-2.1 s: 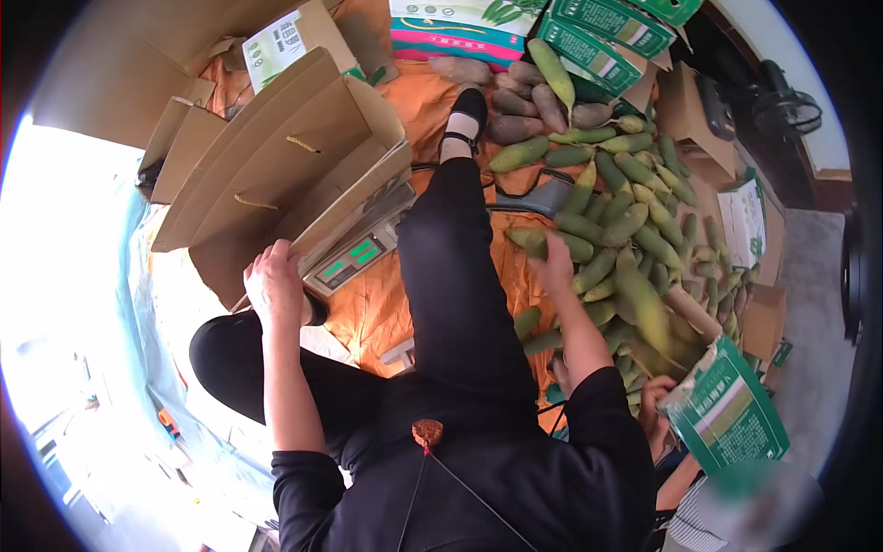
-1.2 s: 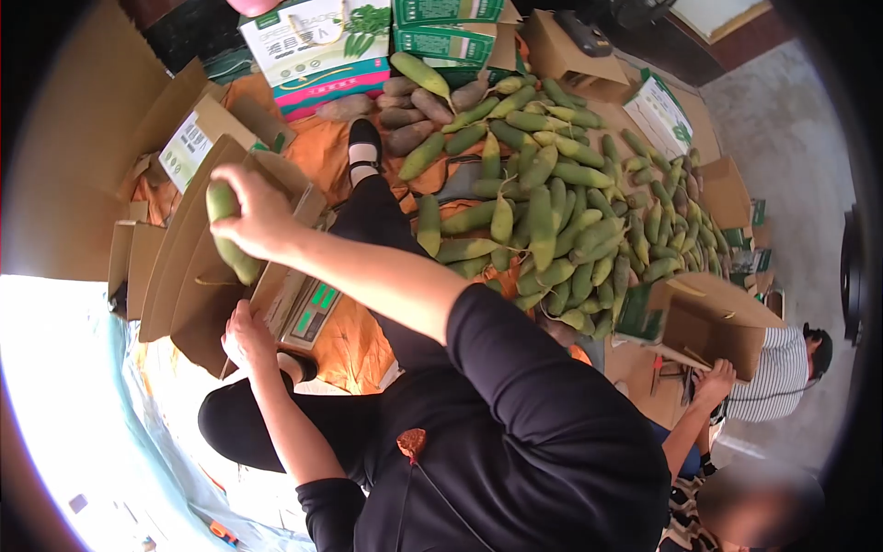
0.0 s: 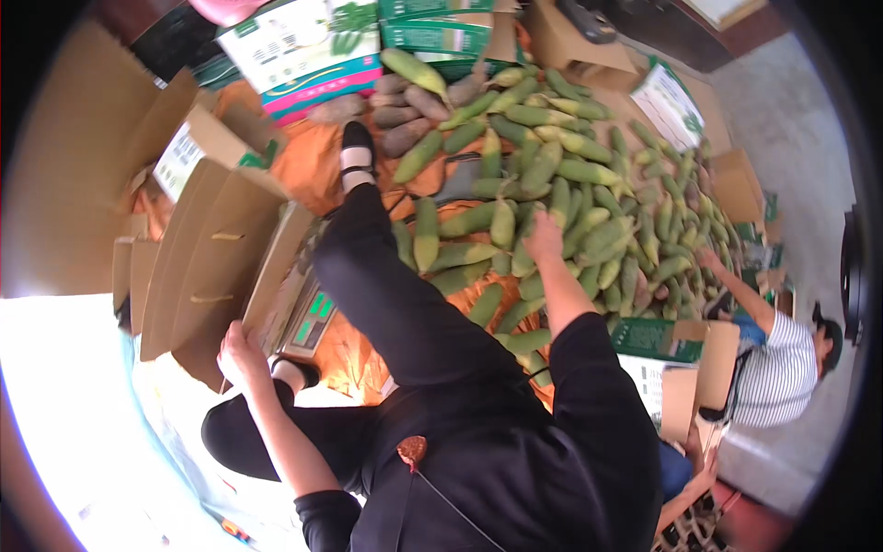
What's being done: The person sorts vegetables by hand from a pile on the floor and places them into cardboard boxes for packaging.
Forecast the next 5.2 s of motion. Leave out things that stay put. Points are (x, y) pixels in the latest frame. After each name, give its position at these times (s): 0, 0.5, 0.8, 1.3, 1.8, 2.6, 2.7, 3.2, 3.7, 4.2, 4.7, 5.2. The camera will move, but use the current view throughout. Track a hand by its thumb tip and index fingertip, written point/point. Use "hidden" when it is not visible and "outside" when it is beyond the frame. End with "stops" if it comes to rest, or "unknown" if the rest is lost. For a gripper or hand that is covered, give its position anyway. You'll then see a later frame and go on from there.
open cardboard box with rope handles: (228, 269) (219, 281) (216, 284) (214, 291) (224, 278) (224, 270) (228, 270) (223, 272) (228, 274) stops
white and green printed carton: (669, 373) (669, 373) (669, 373) (669, 373) (669, 373) (669, 373) (669, 373) (669, 373) (669, 373) (679, 332) (705, 303) (569, 213)
thick green radish: (527, 248) (519, 238) (455, 168) (238, 243) (267, 252) stops
right hand: (526, 240)/(538, 216) (513, 246)/(519, 221) (467, 181)/(476, 140) (221, 247)/(214, 213) (391, 190)/(397, 176) (494, 231)/(501, 211) (494, 235)/(504, 214) (512, 262)/(516, 242) (571, 251)/(576, 240) (702, 307)/(719, 310) (685, 275)/(693, 280) (617, 148)/(624, 141)

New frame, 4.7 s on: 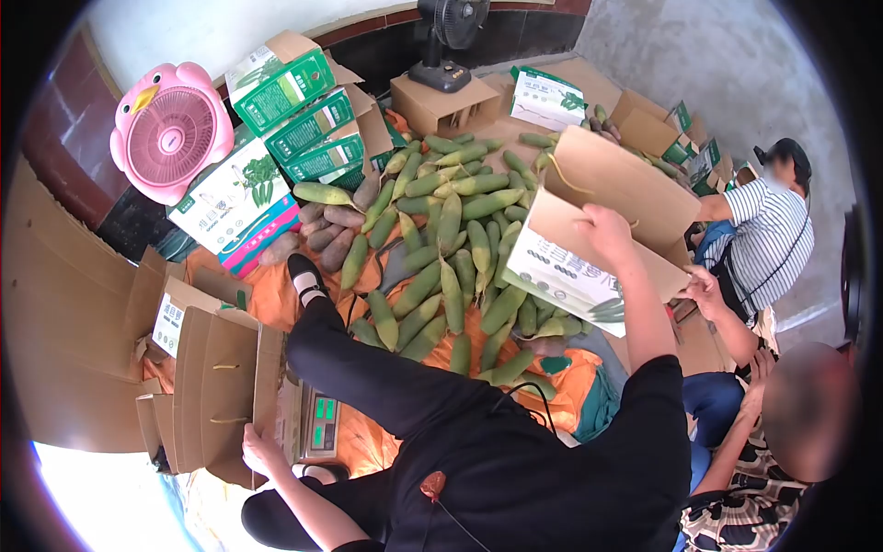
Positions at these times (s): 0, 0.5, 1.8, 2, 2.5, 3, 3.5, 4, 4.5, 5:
white and green printed carton: (596, 235) (444, 243) (394, 196) (366, 123) (277, 10) (250, 41) (250, 53) stops
right hand: (577, 227)/(590, 226) (463, 173)/(471, 164) (469, 210)/(474, 198) (479, 148)/(481, 140) outside (279, 67)/(286, 53) (400, 250)/(400, 244) (453, 351)/(457, 351) (455, 345)/(457, 347) (480, 283)/(487, 277)

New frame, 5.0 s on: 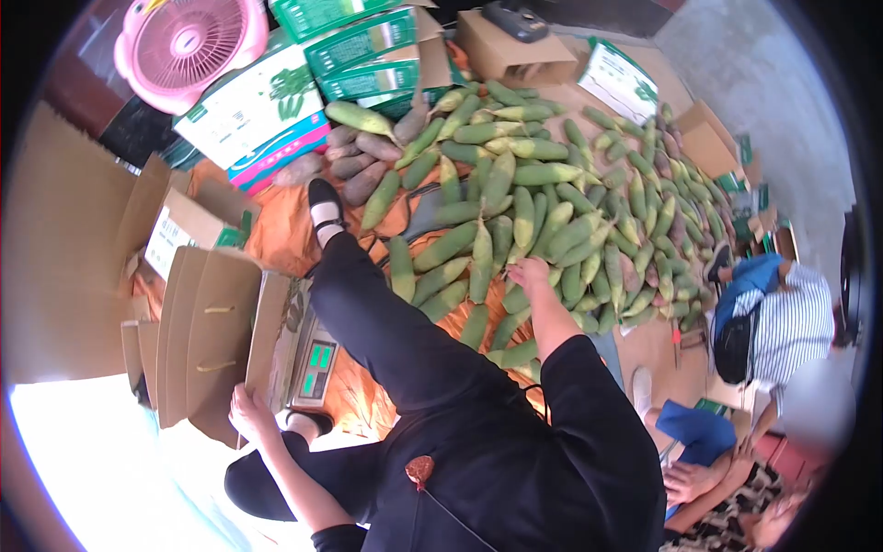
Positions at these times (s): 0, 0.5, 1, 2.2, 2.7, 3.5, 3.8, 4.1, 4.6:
open cardboard box with rope handles: (228, 345) (231, 343) (214, 343) (209, 364) (221, 347) (219, 343) (212, 351) (212, 357) (211, 361)
green radish: (521, 294) (521, 294) (536, 250) (235, 376) (278, 306) stops
green radish with long root: hidden hidden hidden hidden hidden (485, 283) (486, 274) (470, 274) (253, 220)
left hand: (253, 392)/(248, 391) (254, 393)/(248, 392) (255, 393)/(239, 373) (247, 413)/(242, 397) (249, 404)/(245, 393) (251, 403)/(244, 393) (252, 402)/(247, 395) (251, 404)/(247, 398) (253, 410)/(249, 399)
right hand: (517, 260)/(524, 255) (521, 242)/(521, 246) (542, 232)/(543, 233) (206, 385)/(213, 380) (257, 263)/(251, 254) (466, 265)/(474, 275) (472, 253)/(471, 258) (434, 241)/(432, 246) (141, 270)/(146, 272)

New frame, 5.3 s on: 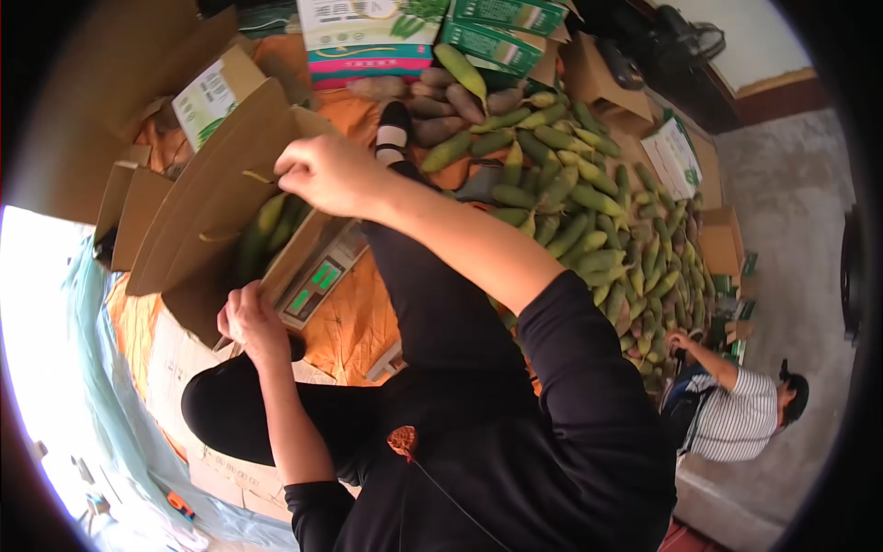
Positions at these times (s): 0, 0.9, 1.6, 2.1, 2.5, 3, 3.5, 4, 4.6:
open cardboard box with rope handles: (235, 221) (257, 215) (257, 213) (245, 215) (236, 223) (230, 226) (250, 217) (255, 212) (260, 209)
pale green radish: hidden (515, 251) (511, 257) (515, 263) (505, 168) (310, 173) (297, 203) stops
right hand: (294, 181)/(294, 170) (530, 231)/(534, 226) (526, 214)/(530, 212) (539, 232)/(531, 238) (570, 155)/(550, 162) (311, 101)/(304, 122) (367, 175)/(360, 162) (509, 284)/(508, 287) (489, 268)/(495, 250)

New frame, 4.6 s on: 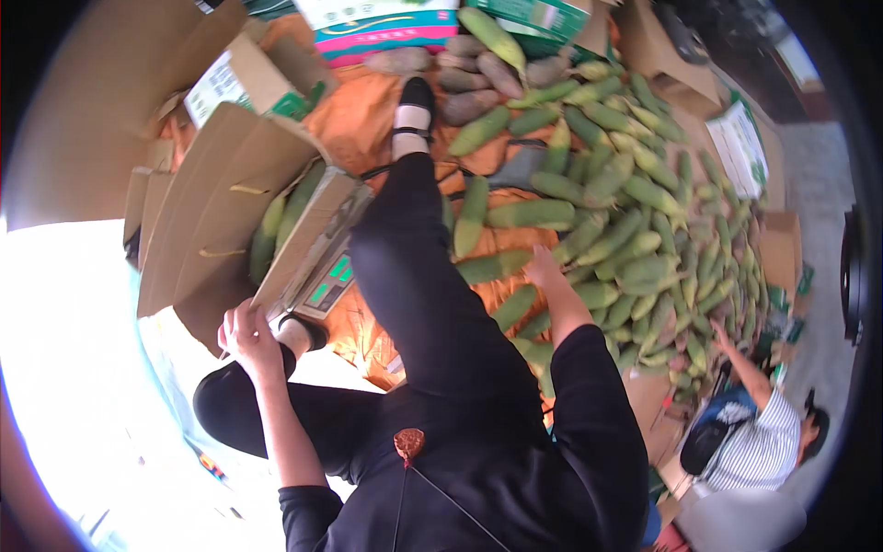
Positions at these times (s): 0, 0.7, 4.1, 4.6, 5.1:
green radish: (493, 266) (496, 310) hidden hidden hidden
right hand: (525, 264)/(533, 243) (535, 295)/(545, 294) unknown

